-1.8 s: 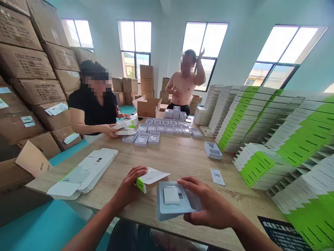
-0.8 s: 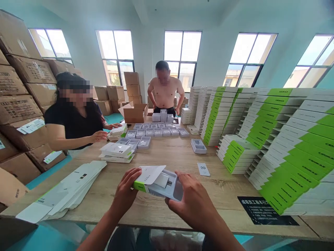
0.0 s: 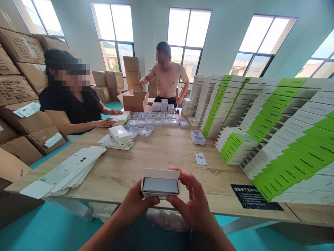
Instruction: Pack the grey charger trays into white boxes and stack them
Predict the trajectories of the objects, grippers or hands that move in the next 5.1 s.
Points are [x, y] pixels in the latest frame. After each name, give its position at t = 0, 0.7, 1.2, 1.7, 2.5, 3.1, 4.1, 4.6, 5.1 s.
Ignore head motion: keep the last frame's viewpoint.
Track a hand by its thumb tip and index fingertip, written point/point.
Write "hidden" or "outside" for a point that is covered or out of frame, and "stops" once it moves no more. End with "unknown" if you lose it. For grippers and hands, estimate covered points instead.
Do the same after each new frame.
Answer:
white and green box: [161, 185] [172, 192] [170, 195] [171, 195] [172, 194] [222, 133] [239, 130] stops
grey charger tray: [161, 185] [171, 189] hidden hidden hidden hidden hidden hidden hidden
white and green box: [120, 133] [120, 133] [120, 133] [120, 133] [120, 133] [120, 133] [120, 133] [122, 129] [149, 144]
left hand: [160, 199]/[160, 184] [158, 196]/[164, 191] [162, 199]/[163, 198] [161, 192]/[168, 186] [164, 197]/[163, 180] [167, 187]/[172, 178] [160, 195]/[165, 187] [132, 128]/[124, 127] [143, 153]/[147, 142]
right hand: [172, 195]/[180, 174] [183, 198]/[179, 192] [177, 199]/[176, 198] [178, 196]/[177, 194] [187, 194]/[183, 192] [225, 146]/[234, 137] unknown

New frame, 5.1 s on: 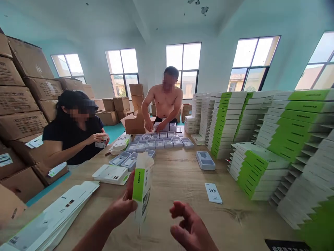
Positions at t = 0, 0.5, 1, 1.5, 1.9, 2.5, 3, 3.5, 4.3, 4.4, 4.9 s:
white and green box: [142, 185] [170, 217] [160, 209] [165, 206] [165, 201] [160, 211] [131, 183] [131, 183] [150, 210] [150, 227] outside
grey charger tray: [148, 154] [148, 154] [148, 154] [148, 154] [148, 154] [148, 154] [145, 158] [165, 193] [154, 205] [152, 217] outside
left hand: [138, 195]/[144, 177] [159, 225]/[156, 199] [156, 219]/[152, 207] [160, 215]/[158, 208] [160, 210]/[159, 198] [145, 214]/[151, 204] [120, 194]/[124, 183] [120, 193]/[123, 182] [141, 224]/[144, 209] [144, 239]/[147, 219] outside/[154, 242]
right hand: [165, 228]/[167, 197] [180, 221]/[176, 202] [219, 202]/[214, 194] [212, 190]/[217, 197] [230, 200]/[222, 196] [185, 228]/[178, 220] [146, 169]/[144, 162] [167, 206]/[163, 186] [160, 241]/[172, 211] outside/[175, 211] outside/[194, 249]

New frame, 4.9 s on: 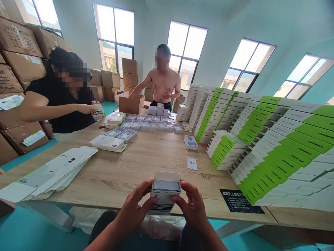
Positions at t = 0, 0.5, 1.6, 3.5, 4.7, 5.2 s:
white and green box: [165, 192] [163, 197] [164, 197] [232, 136] stops
white and green box: [108, 142] [108, 142] [108, 142] [108, 142] [139, 168] [153, 170]
left hand: [153, 197]/[152, 180] [150, 197]/[156, 194] [153, 199]/[161, 192] unknown
right hand: [175, 196]/[179, 183] [176, 199]/[173, 197] [174, 198]/[169, 196] [184, 151]/[183, 151] [169, 180]/[166, 178] [182, 173]/[181, 167]

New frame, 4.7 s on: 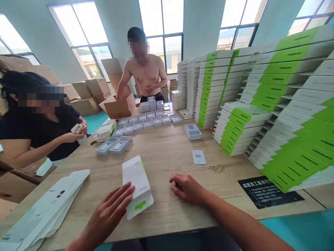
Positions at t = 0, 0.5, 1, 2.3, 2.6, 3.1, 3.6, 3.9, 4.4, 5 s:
white and green box: [137, 184] [154, 181] [142, 202] [71, 236] [99, 214] [132, 207] [145, 210] [144, 236] [168, 213] [170, 225]
small white card: [199, 157] [199, 157] [186, 233] hidden hidden hidden hidden hidden hidden hidden
grey charger tray: [121, 145] [121, 145] [121, 145] [138, 175] [149, 200] [154, 213] [150, 195] [147, 213] [173, 193] [171, 210]
left hand: [125, 200]/[135, 191] [156, 200]/[149, 175] [149, 220]/[144, 183] [86, 248]/[74, 209] [99, 234]/[99, 194] [120, 221]/[131, 187] outside/[150, 199] outside/[168, 226] [151, 226]/[141, 201] [154, 231]/[160, 217]
right hand: [174, 189]/[170, 187] [189, 176]/[187, 167] [203, 248]/[195, 244] [130, 191]/[123, 185] [156, 220]/[139, 199] [153, 247]/[146, 213] outside/[168, 206] outside/[155, 245] [181, 220]/[189, 193] [183, 229]/[179, 220]

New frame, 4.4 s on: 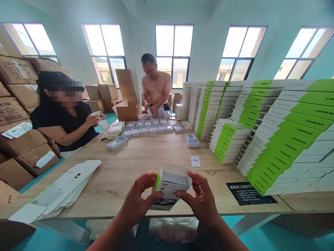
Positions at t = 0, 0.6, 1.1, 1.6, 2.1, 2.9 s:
white and green box: [171, 187] [169, 198] [168, 197] [166, 198] [166, 197] [164, 183]
grey charger tray: [174, 179] [166, 192] hidden hidden hidden hidden
left hand: [158, 193]/[153, 175] [158, 202]/[164, 192] [158, 202]/[164, 201] [161, 193]/[168, 189] [162, 202]/[167, 192] [164, 198]/[177, 195]
right hand: [179, 194]/[186, 176] [180, 204]/[178, 195] [178, 206]/[177, 200] [177, 194]/[176, 195] [179, 204]/[175, 196] [180, 211]/[181, 179]

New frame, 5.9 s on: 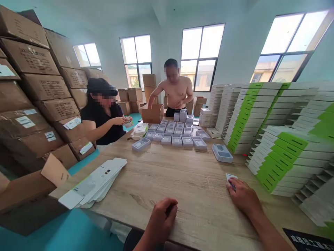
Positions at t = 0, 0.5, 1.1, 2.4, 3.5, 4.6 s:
white and green box: [94, 181] [94, 181] [98, 180] [217, 227] [227, 233] [276, 250]
left hand: [177, 207]/[179, 208] [179, 208]/[180, 210] [102, 178]/[91, 169] [186, 214]/[187, 205] [189, 194]/[192, 201] [187, 225]/[219, 212]
right hand: [227, 183]/[225, 181] [230, 184]/[228, 182] [231, 181]/[228, 177] [207, 210]/[197, 201] [211, 208]/[205, 216] [222, 206]/[203, 198]

